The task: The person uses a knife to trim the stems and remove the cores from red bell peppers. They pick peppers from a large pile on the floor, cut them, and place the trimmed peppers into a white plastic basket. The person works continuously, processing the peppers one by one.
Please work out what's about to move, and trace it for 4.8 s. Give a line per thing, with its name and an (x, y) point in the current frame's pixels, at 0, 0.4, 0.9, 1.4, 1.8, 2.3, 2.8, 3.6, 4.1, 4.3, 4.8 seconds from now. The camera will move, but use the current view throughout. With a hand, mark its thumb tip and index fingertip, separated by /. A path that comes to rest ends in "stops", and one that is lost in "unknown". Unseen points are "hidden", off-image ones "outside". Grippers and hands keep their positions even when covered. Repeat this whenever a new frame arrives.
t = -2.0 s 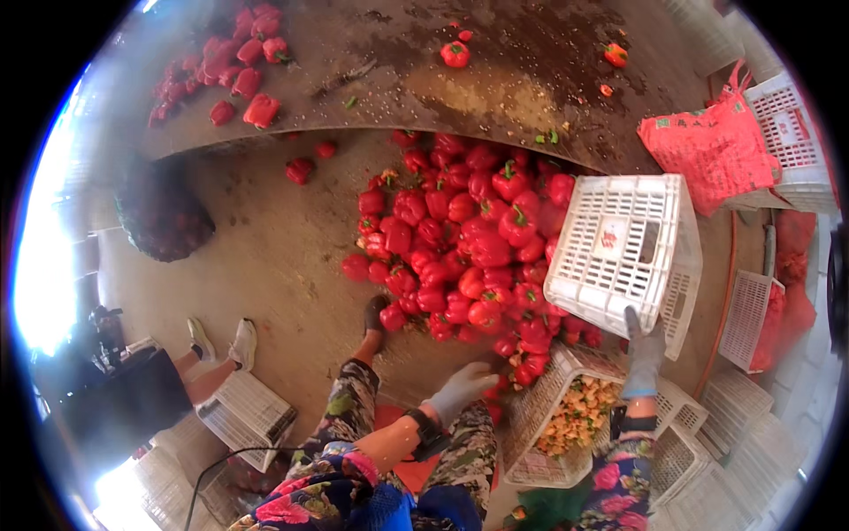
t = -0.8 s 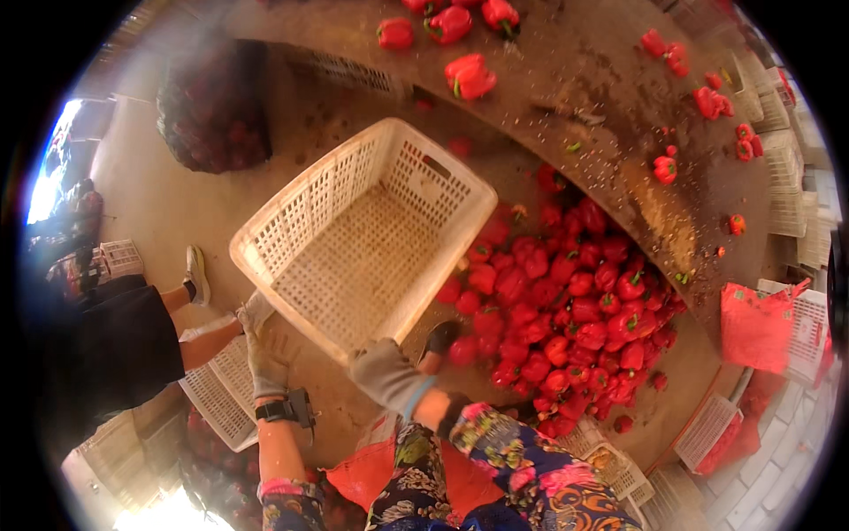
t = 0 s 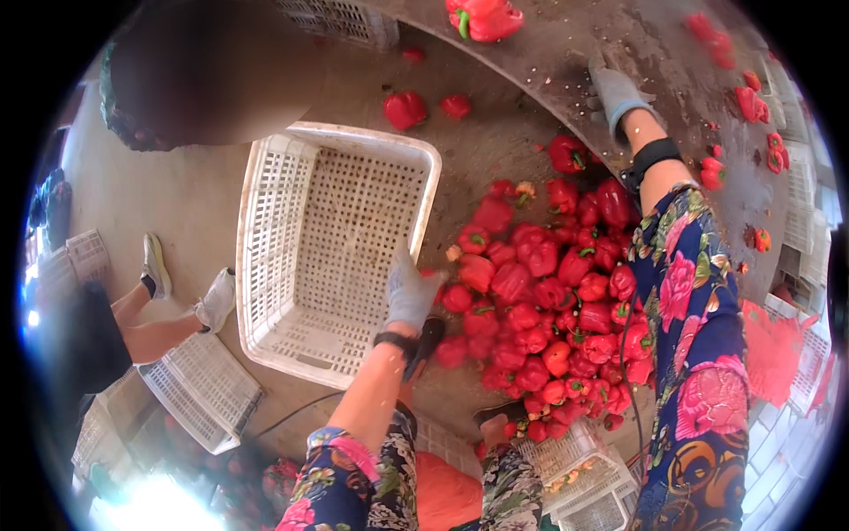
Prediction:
white plastic basket: (337, 252) (341, 255) (357, 237) (355, 240) (342, 252) (349, 262) stops
curved knife: hidden (540, 195) (437, 89) (504, 103) (507, 239) (540, 305) (579, 328) (568, 450) (470, 495) (463, 481) (547, 485)
red bell pepper: (405, 109) (405, 109) (417, 105) (484, 171) (484, 171) (484, 171) (497, 158) (494, 398) (425, 435) (417, 410) (302, 285)
small red bell pepper: (455, 105) (455, 105) (461, 102) (466, 100) (497, 203) (497, 203) (497, 203) hidden hidden hidden hidden
left hand: (440, 268)/(415, 239) (421, 265)/(413, 247) (435, 268)/(428, 246) (429, 273)/(420, 250) (416, 270)/(409, 252) (514, 244)/(494, 212) (499, 179)/(500, 149) (507, 471)/(527, 433) (424, 514)/(450, 499) (416, 500)/(435, 489) (403, 451)/(397, 426)
right hand: (588, 68)/(598, 63) (551, 200)/(567, 162) (435, 94)/(439, 88) (497, 112)/(502, 107) (527, 260)/(532, 253) (525, 335)/(522, 327) (542, 343)/(547, 332) (526, 462)/(529, 446) (452, 507)/(448, 498) (441, 492)/(440, 483) (504, 482)/(500, 474)

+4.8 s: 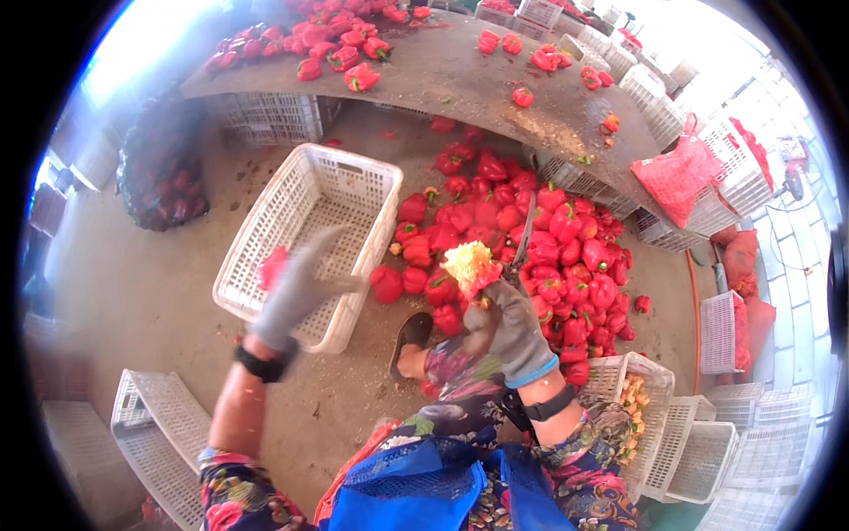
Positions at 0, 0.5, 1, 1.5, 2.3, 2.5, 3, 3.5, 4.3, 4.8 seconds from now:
curved knife: (525, 236) (505, 282) (496, 277) (480, 261) (661, 386) (567, 336) (484, 289) (471, 296) (446, 310) (445, 290)
red bell pepper: (275, 268) (296, 265) stops
red bell pepper: (386, 283) (386, 283) (386, 283) (386, 283) (386, 283) (386, 283) (401, 289) (431, 299) (428, 296) (445, 269)
red pepper piece: hidden hidden hidden hidden (393, 274) (393, 274) (393, 274) (391, 278) (376, 287) (376, 287)
pepper core with stem: (470, 265) (475, 310) (458, 300) (477, 281) hidden hidden hidden hidden hidden hidden
left hand: (360, 286)/(350, 240) (456, 321)/(471, 319) (458, 320)/(460, 317) (476, 294)/(481, 295) (371, 281)/(361, 252) (390, 287)/(390, 265) (388, 299)/(388, 283) (383, 301)/(374, 297) (409, 310)/(406, 312) (413, 275)/(415, 274)
right hand: (490, 285)/(481, 283) (479, 319)/(487, 300) (472, 316)/(478, 305) (488, 305)/(503, 293) (649, 404)/(659, 399) (565, 346)/(569, 342) (482, 304)/(479, 311) (469, 313)/(468, 319) (448, 324)/(450, 327) (452, 308)/(454, 302)

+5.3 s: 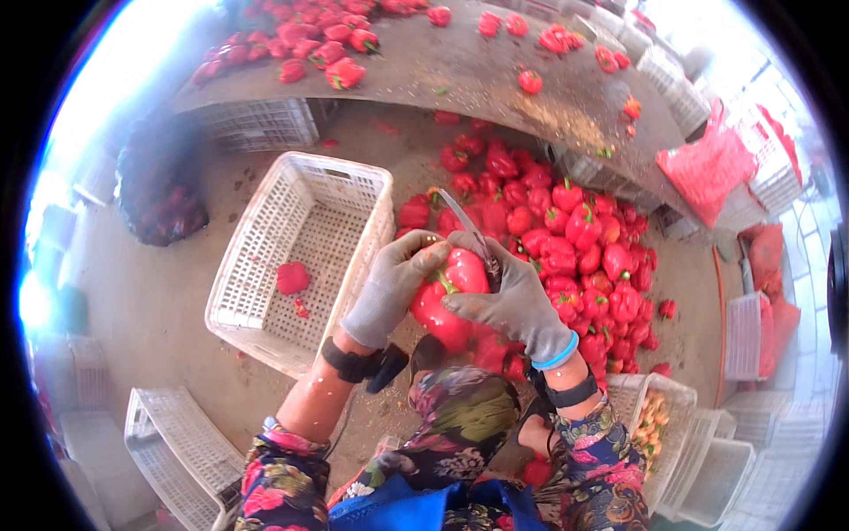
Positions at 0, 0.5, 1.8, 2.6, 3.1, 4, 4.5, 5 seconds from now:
white plastic basket: (300, 259) (300, 259) (300, 259) (300, 259) (300, 259) (300, 259) (301, 267) (305, 286)
curved knife: (470, 231) (335, 307) (337, 272) (299, 286) (347, 271) (430, 248) (528, 318) (590, 366)
red bell pepper: (448, 295) (303, 399) (281, 348) (251, 366) (314, 424) (321, 363) (305, 332) (305, 332)
left hand: (442, 250)/(451, 250) (345, 370)/(342, 342) (279, 344)/(284, 330) (229, 356)/(261, 323) (316, 408)/(340, 367) (300, 341)/(332, 336) (337, 344)/(328, 324) (397, 333)/(393, 315)
right hand: (448, 301)/(454, 250) (336, 366)/(322, 341) (315, 326)/(315, 307) (294, 329)/(302, 274) (334, 395)/(319, 366) (417, 285)/(413, 288) (688, 435)/(699, 430) (582, 370)/(588, 354)

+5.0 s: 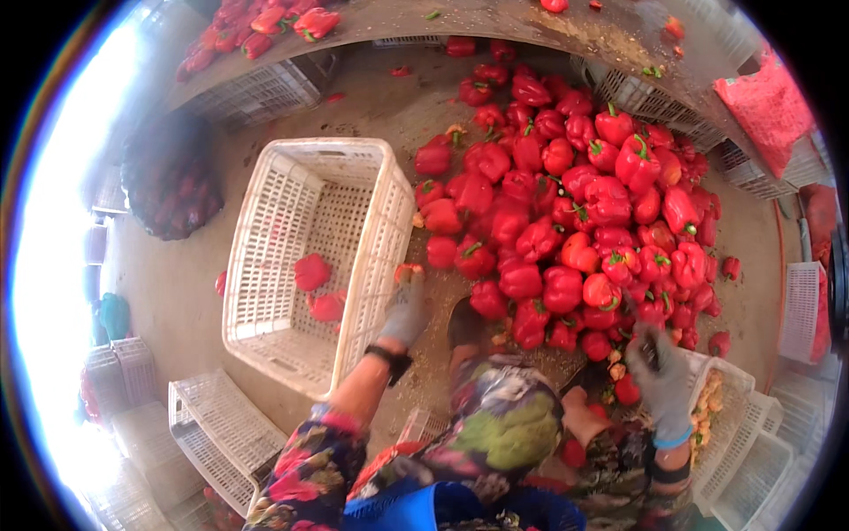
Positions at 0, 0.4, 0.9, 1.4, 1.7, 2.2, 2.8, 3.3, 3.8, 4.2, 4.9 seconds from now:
curved knife: (649, 348) (596, 338) (536, 268) (491, 268) (498, 187) (344, 207) (348, 233) (352, 250) (353, 298) (401, 225) (506, 211)
red pepper piece: (407, 273) (433, 285) (325, 196) stops
red bell pepper: (442, 216) (442, 216) (466, 197) (460, 226) (474, 246) (362, 280) (291, 311) (364, 284) (365, 293) (331, 285) (339, 313)
pepper core with stem: hidden hidden hidden hidden hidden hidden hidden hidden hidden (375, 274) (446, 279)
left hand: (422, 295)/(416, 275) (437, 288)/(433, 264) (483, 186)/(456, 161) (466, 206)/(451, 193) (456, 212)/(460, 197) (349, 312)/(332, 261) (230, 326)/(255, 304) (314, 297)/(333, 281) (302, 292)/(321, 282) (292, 292)/(297, 283) (430, 254)/(436, 254)
right hand: (638, 354)/(647, 331) (601, 368)/(608, 349) (531, 290)/(525, 297) (494, 273)/(492, 265) (488, 247)/(495, 204) (343, 307)/(329, 247) (266, 373)/(243, 331) (334, 296)/(345, 285) (348, 344)/(342, 300) (375, 265)/(382, 257) (469, 249)/(458, 259)

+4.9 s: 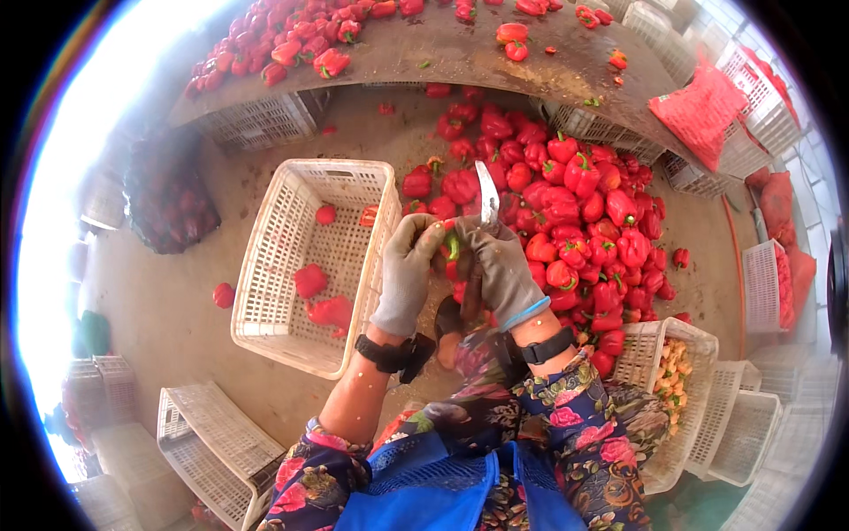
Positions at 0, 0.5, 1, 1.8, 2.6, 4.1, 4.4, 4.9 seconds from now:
curved knife: (487, 196) (408, 225) (355, 258) (334, 296) (284, 231) (530, 285) (493, 254) (428, 215)
red bell pepper: hidden hidden hidden hidden hidden (432, 274) (438, 246) (447, 242)
pepper core with stem: (450, 243) (385, 264) (320, 313) (338, 327) (301, 389) hidden hidden hidden
left hand: (439, 227)/(441, 229) (369, 257)/(382, 261) (293, 319)/(305, 323) (326, 316)/(338, 310) (276, 382)/(279, 367) (438, 257)/(434, 250) (443, 240)/(439, 216) (431, 326)/(396, 214)
right hand: (465, 220)/(458, 229) (392, 255)/(396, 257) (337, 291)/(337, 293) (326, 328)/(330, 318) (283, 255)/(294, 252) (528, 302)/(531, 304) (503, 268)/(503, 285) (433, 320)/(430, 232)

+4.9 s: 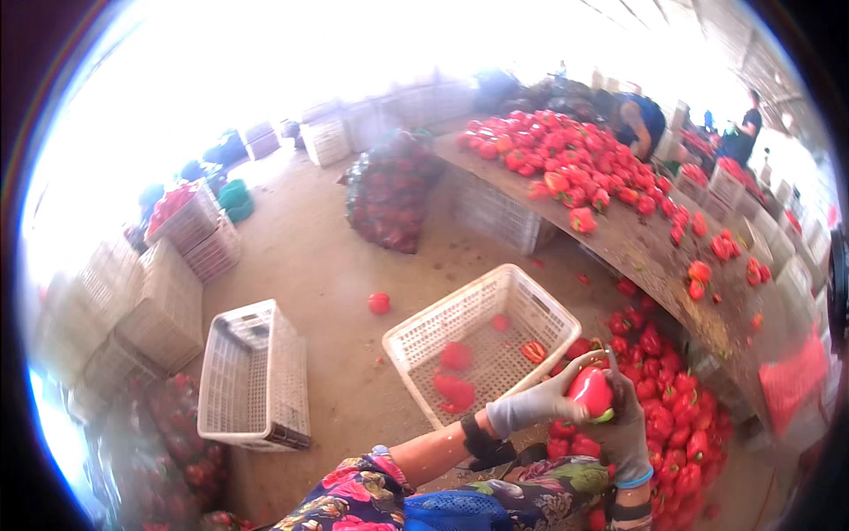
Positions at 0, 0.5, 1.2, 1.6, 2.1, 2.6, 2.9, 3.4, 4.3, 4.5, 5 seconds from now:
curved knife: (613, 364) (540, 359) (498, 370) (510, 371) (598, 366) (587, 375) (535, 341) outside (658, 388) (629, 390) (548, 383)
red bell pepper: (590, 393) (504, 379) (495, 377) (492, 366) (461, 389) (461, 389) (461, 389) (461, 389) (461, 389) (461, 389) hidden
red bell pepper: hidden hidden hidden hidden hidden hidden (591, 387) (617, 422) (619, 389) (578, 383) (486, 366)
pepper core with stem: hidden hidden hidden hidden (559, 373) (542, 395) (504, 363) hidden hidden hidden hidden
left hand: (586, 418)/(597, 352) (478, 351)/(497, 359) (482, 362)/(495, 350) (484, 358)/(487, 349) (544, 380)/(549, 359) (534, 401)/(541, 389) (501, 376)/(500, 362) (602, 431)/(611, 401) (619, 385)/(625, 371) (563, 359)/(577, 359) (480, 344)/(480, 338)
right hand: (575, 422)/(606, 374) (492, 391)/(514, 375) (483, 397)/(484, 376) (491, 378)/(504, 369) (570, 372)/(568, 375) (565, 394)/(555, 393) (521, 359)/(515, 352) outside (621, 388)/(628, 381) (584, 381)/(593, 375) (517, 389)/(543, 367)

